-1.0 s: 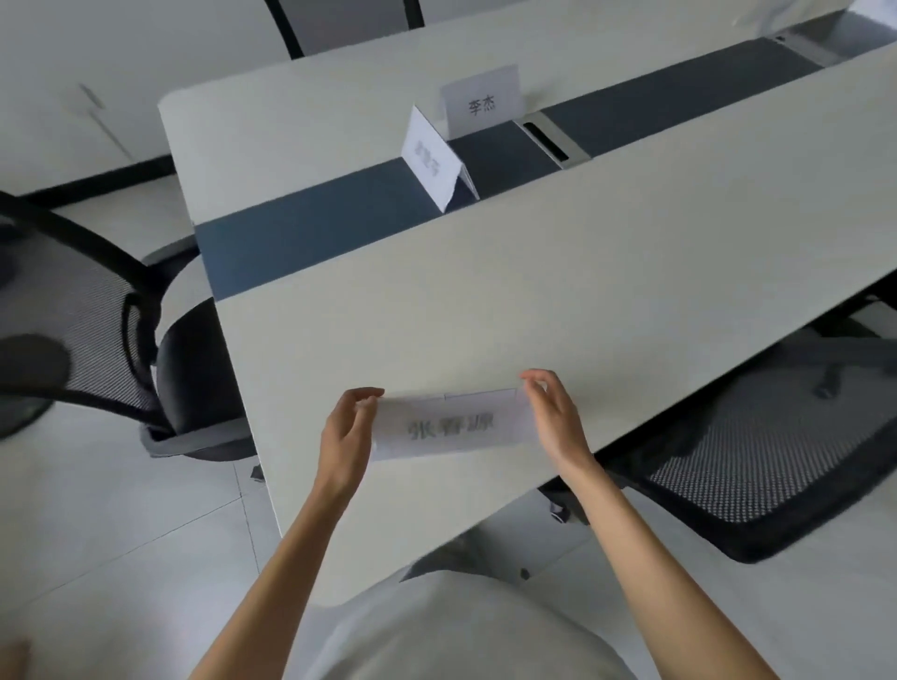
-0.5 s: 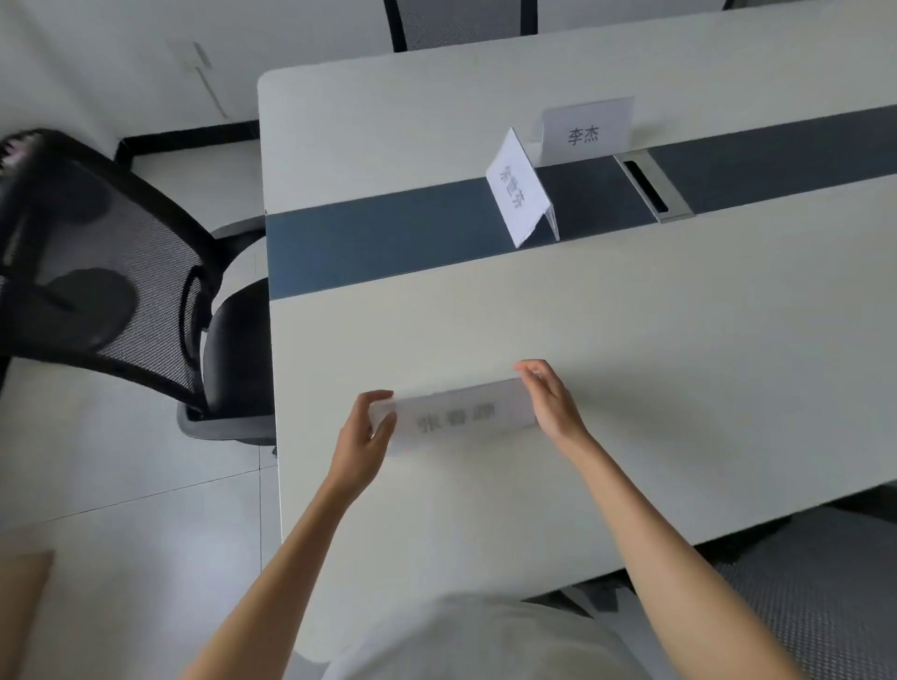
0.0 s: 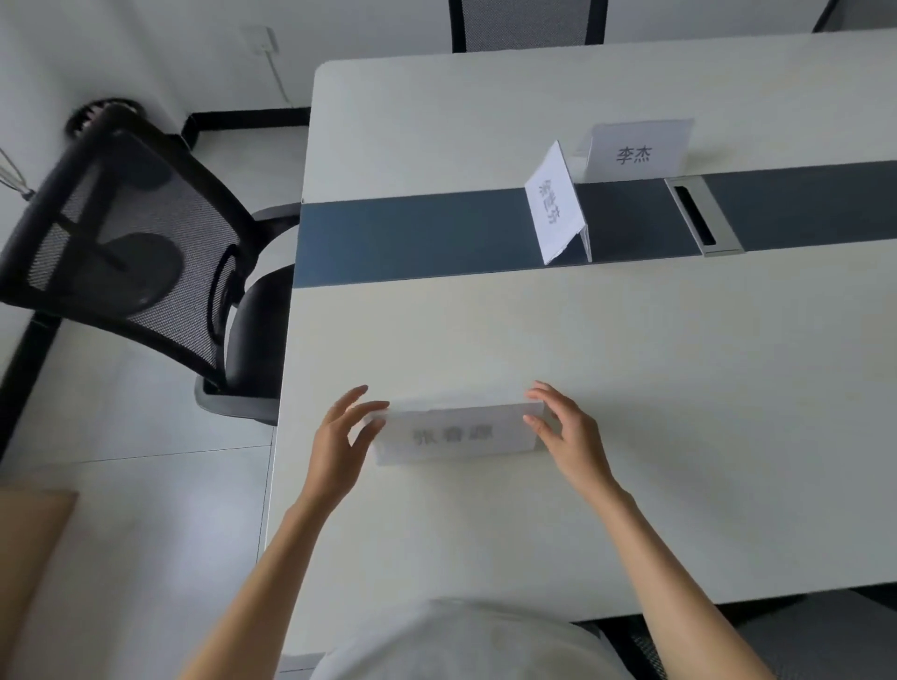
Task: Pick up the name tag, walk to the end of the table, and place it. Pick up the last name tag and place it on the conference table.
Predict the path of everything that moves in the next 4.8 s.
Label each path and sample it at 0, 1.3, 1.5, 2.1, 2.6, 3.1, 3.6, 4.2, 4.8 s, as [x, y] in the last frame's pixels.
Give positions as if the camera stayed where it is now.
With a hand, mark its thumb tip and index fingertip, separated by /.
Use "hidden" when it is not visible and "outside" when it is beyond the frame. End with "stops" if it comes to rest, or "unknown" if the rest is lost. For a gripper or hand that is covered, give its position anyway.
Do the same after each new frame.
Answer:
white name tag reading 张春源: [455, 433] [652, 345] [659, 329] [683, 268] [689, 269] [689, 269] [689, 269] [689, 269] hidden
white name tag reading 左铉封: hidden [427, 413] [427, 413] [427, 413] [427, 413] [443, 434] [440, 469] [415, 660] outside
left hand: [379, 418]/[388, 407] [592, 362]/[591, 337] [603, 350]/[605, 327] [648, 290]/[637, 263] [564, 290]/[577, 287] [349, 425]/[348, 406] [356, 456]/[366, 442] [337, 497]/[366, 493] outside
right hand: [525, 419]/[525, 396] [733, 360]/[731, 350] [729, 346]/[728, 336] [748, 266]/[739, 267] [638, 340]/[639, 320] [504, 428]/[507, 399] [479, 517]/[499, 448] outside outside

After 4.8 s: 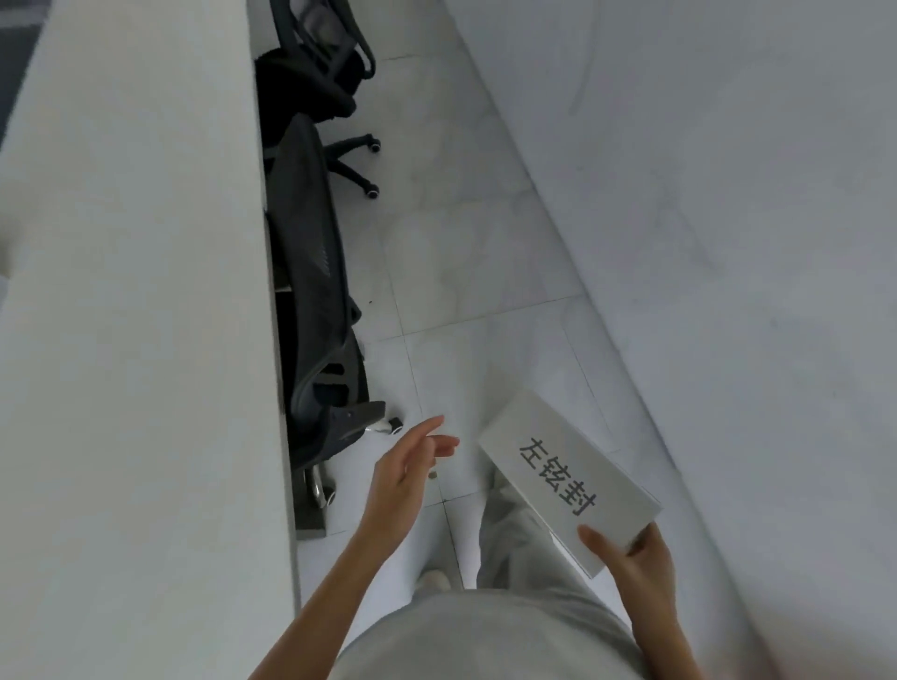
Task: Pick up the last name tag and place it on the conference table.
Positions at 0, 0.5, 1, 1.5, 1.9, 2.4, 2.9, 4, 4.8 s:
white name tag reading 左铉封: [563, 480] [548, 205] [488, 77] [339, 2] outside outside outside [78, 14] [69, 6]
left hand: [431, 438]/[448, 422] [448, 276]/[466, 259] [411, 70]/[419, 60] [310, 27]/[312, 19] [219, 12]/[215, 1] outside outside [88, 26]/[75, 29] [89, 17]/[67, 23]
right hand: [580, 537]/[602, 507] [572, 225]/[588, 206] [500, 83]/[517, 79] [362, 4]/outside outside outside outside outside outside

